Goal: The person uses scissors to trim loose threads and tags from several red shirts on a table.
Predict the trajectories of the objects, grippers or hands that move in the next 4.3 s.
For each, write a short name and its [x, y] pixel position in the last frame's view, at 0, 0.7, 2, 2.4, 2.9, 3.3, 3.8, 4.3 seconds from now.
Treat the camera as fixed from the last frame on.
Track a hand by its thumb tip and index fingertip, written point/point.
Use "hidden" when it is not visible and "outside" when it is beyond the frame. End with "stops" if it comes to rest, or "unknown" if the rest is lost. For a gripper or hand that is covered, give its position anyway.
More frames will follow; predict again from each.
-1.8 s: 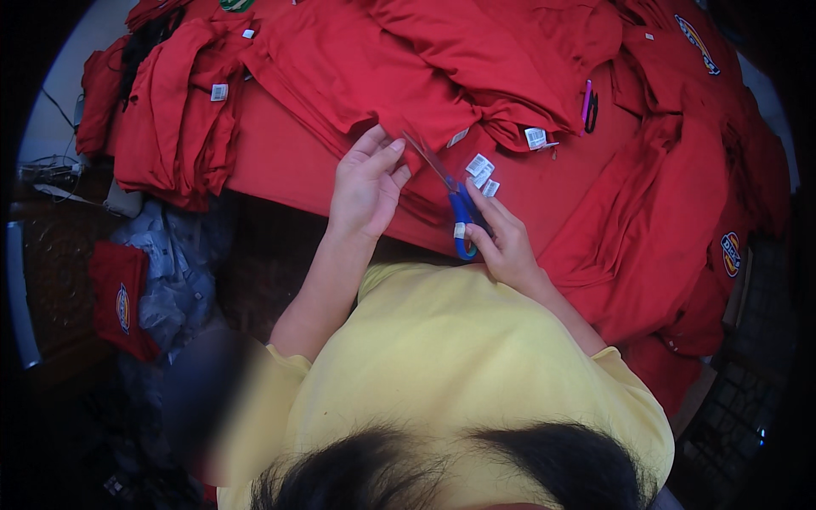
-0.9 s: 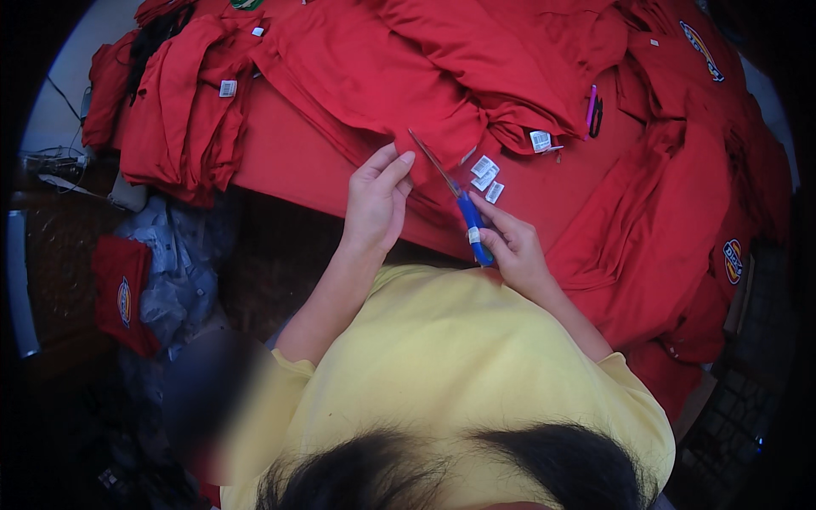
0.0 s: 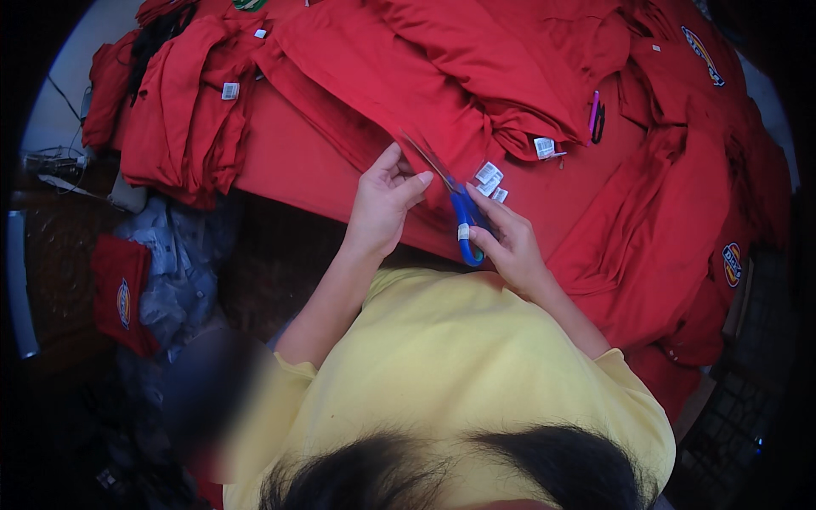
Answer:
blue-handled scissors: [458, 200] [450, 185] [411, 141] [398, 134] [385, 115] [375, 100] [371, 85] [358, 73]
red shirt: [376, 83] [372, 72] [359, 63] [356, 62] [353, 54] [352, 49] stops
left hand: [429, 175]/[423, 139] [404, 146]/[404, 119] [377, 117]/[377, 87] [361, 107]/[366, 81] [347, 93]/[352, 67] [342, 76]/[345, 51] [335, 66]/[339, 43] [328, 56]/[329, 32]
right hand: [469, 228]/[471, 187] [464, 219]/[459, 184] [424, 169]/[426, 131] [408, 159]/[412, 122] [398, 140]/[399, 107] [391, 122]/[388, 93] [383, 112]/[385, 84] [372, 92]/[373, 69]

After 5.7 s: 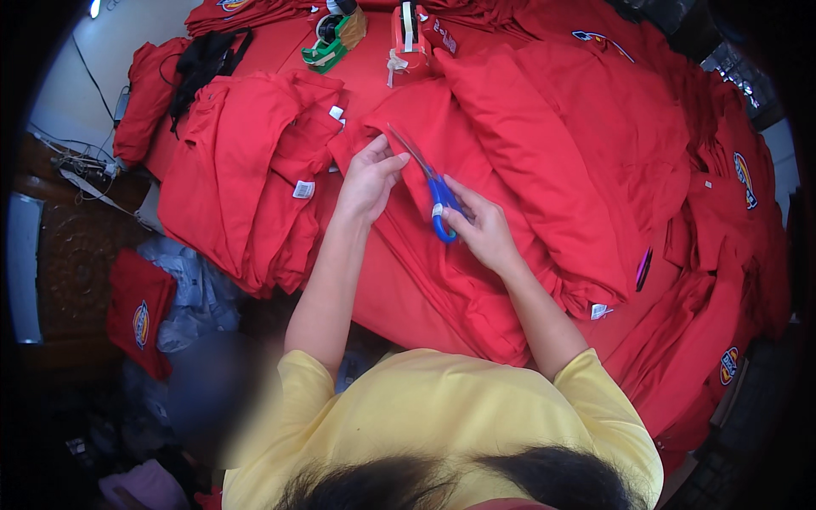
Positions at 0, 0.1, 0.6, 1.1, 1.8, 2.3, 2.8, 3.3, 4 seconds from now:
blue-handled scissors: [436, 186] [434, 180] [437, 169] [437, 158] [435, 159] [437, 160] [441, 160] [439, 159] [447, 151]
red shirt: [455, 185] [455, 184] [451, 193] [451, 193] [443, 203] stops
left hand: [405, 152]/[408, 130] [406, 154]/[409, 132] [404, 140]/[406, 121] [400, 127]/[403, 107] [402, 118]/[403, 105] [402, 119]/[404, 103] [406, 125]/[405, 107] [397, 117]/[402, 100] [404, 131]/[403, 104]
right hand: [449, 207]/[448, 177] [448, 202]/[447, 176] [448, 194]/[447, 170] [449, 185]/[447, 160] [447, 186]/[451, 151] [445, 192]/[453, 154] [454, 186]/[453, 156] [448, 189]/[454, 153] [453, 184]/[455, 153]

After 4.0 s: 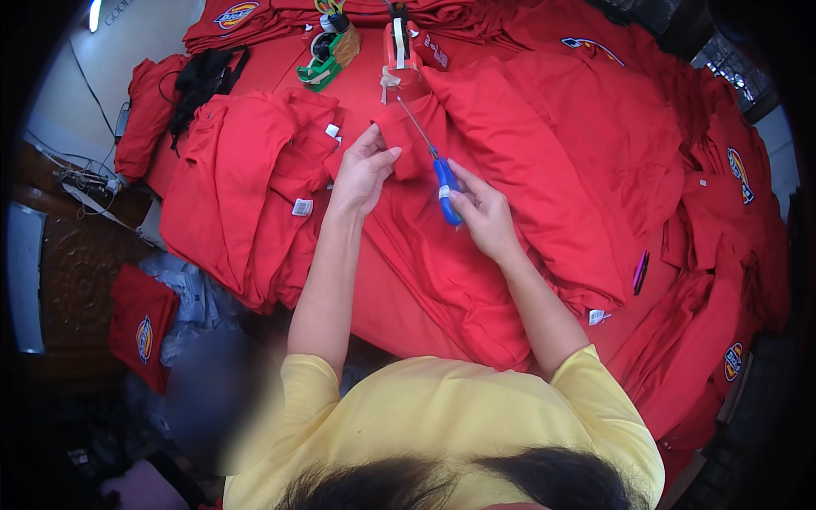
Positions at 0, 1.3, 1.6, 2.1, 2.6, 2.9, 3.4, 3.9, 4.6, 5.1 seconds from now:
blue-handled scissors: [440, 166] [433, 173] [433, 171] [433, 170] [564, 254] [545, 301] [565, 326] [496, 349] [656, 279] [562, 337]
red shirt: [437, 217] [438, 224] [437, 225] [437, 222] [454, 226] [452, 229] [452, 229] [452, 229] [563, 171] [582, 276]
left hand: [398, 148]/[396, 121] [401, 148]/[402, 126] [400, 148]/[400, 126] [398, 150]/[399, 127] [416, 146]/[400, 119] [391, 223]/[349, 190] [492, 351]/[503, 322] [447, 366]/[444, 341] [469, 325]/[454, 324] [473, 315]/[475, 317]
right hand: [446, 198]/[449, 167] [447, 198]/[444, 172] [446, 197]/[445, 170] [450, 196]/[440, 173] [557, 289]/[564, 243] [535, 335]/[547, 292] [556, 355]/[572, 320] [519, 364]/[516, 337] [646, 275]/[656, 266] [551, 362]/[562, 329]

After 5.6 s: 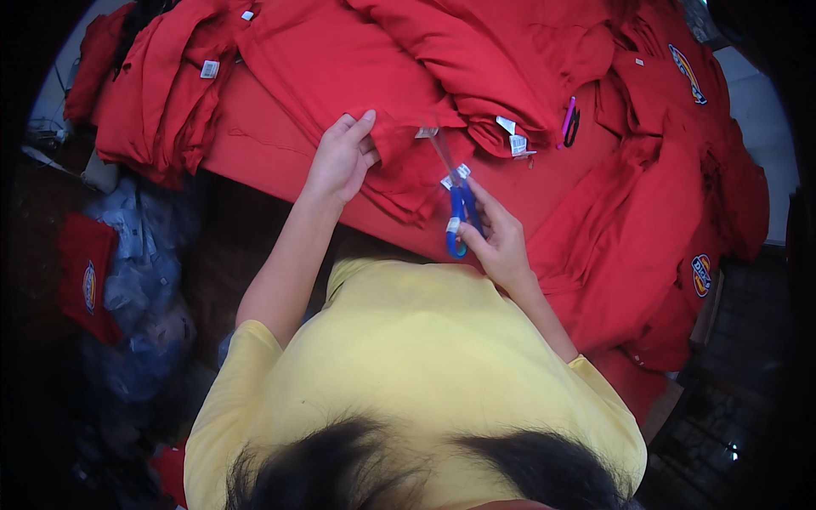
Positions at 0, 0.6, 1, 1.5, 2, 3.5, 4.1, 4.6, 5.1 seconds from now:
blue-handled scissors: [456, 191] [438, 185] [442, 186] [442, 180] [435, 182] [434, 166] [547, 94] [451, 6] outside
red shirt: [347, 74] [352, 65] [353, 66] [351, 66] [349, 69] [327, 67] [444, 42] [417, 18] [389, 5]
left hand: [371, 115]/[378, 114] [387, 131]/[395, 114] [396, 130]/[403, 114] [405, 148]/[407, 124] [396, 147]/[399, 127] [262, 9]/[269, 9] outside outside outside
right hand: [459, 225]/[470, 181] [442, 223]/[454, 175] [447, 219]/[452, 175] [451, 211]/[451, 170] [446, 215]/[446, 175] [458, 201]/[451, 162] [553, 124]/[561, 100] [488, 38]/[484, 29] outside

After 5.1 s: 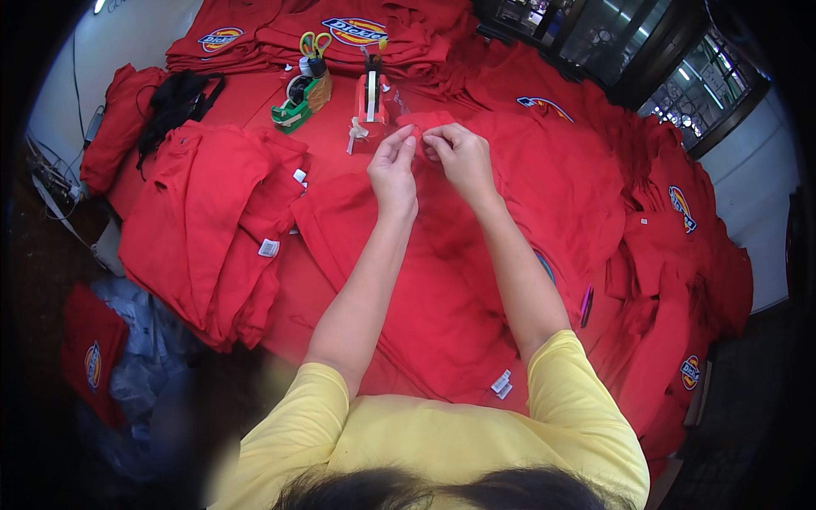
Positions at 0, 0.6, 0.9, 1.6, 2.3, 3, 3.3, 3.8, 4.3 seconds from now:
red shirt: [465, 229] [472, 229] [471, 229] [468, 230] [483, 221] [494, 248] [499, 268] stops
left hand: [414, 140]/[408, 125] [430, 146]/[427, 132] [425, 145]/[420, 131] [431, 151]/[422, 132] [420, 136]/[411, 118] [446, 183]/[442, 158] [431, 355]/[425, 350] [297, 357]/[262, 341] [454, 393]/[454, 383]
right hand: [431, 137]/[428, 136] [447, 147]/[449, 145] [460, 141]/[457, 140] [450, 152]/[450, 147] [498, 313]/[499, 310] [533, 260]/[538, 249] [534, 253]/[532, 243] [534, 404]/[538, 407] [536, 312]/[533, 299]

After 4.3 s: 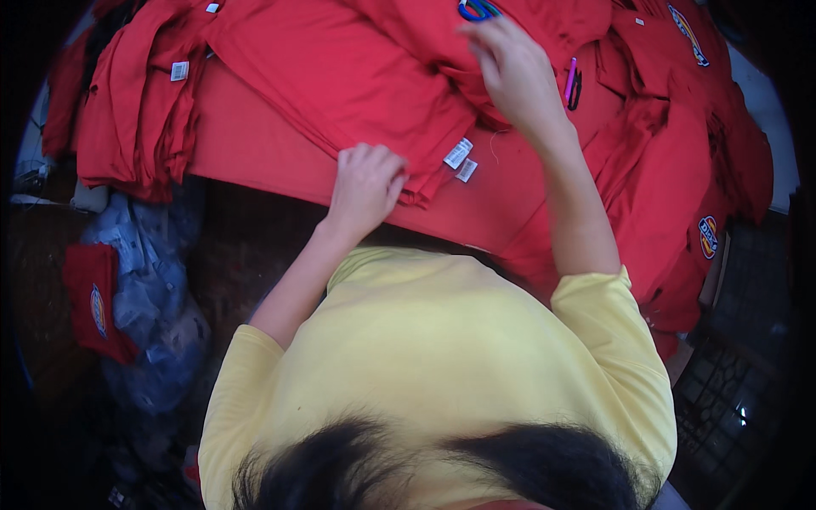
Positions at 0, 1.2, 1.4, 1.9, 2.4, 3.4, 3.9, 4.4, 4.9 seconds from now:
blue-handled scissors: [473, 5] [513, 199] [480, 203] [446, 185] [446, 188] [437, 178] [444, 110] [405, 135] [400, 134]
red shirt: [338, 79] [347, 80] [347, 67] [337, 55] [338, 53] [337, 59] [333, 71] [343, 71] [339, 78]
left hand: [400, 182]/[397, 168] [407, 173]/[408, 153] [400, 147]/[403, 127] [394, 130]/[397, 110] [400, 131]/[403, 114] [400, 144]/[396, 111] [401, 162]/[397, 126] [290, 42]/[305, 41] [254, 39]/[275, 32]
right hand: [478, 49]/[471, 34] [509, 226]/[510, 185] [483, 235]/[487, 185] [454, 220]/[461, 170] [455, 219]/[452, 174] [450, 206]/[444, 163] [436, 162]/[448, 106] [423, 164]/[412, 120] [422, 164]/[412, 125]

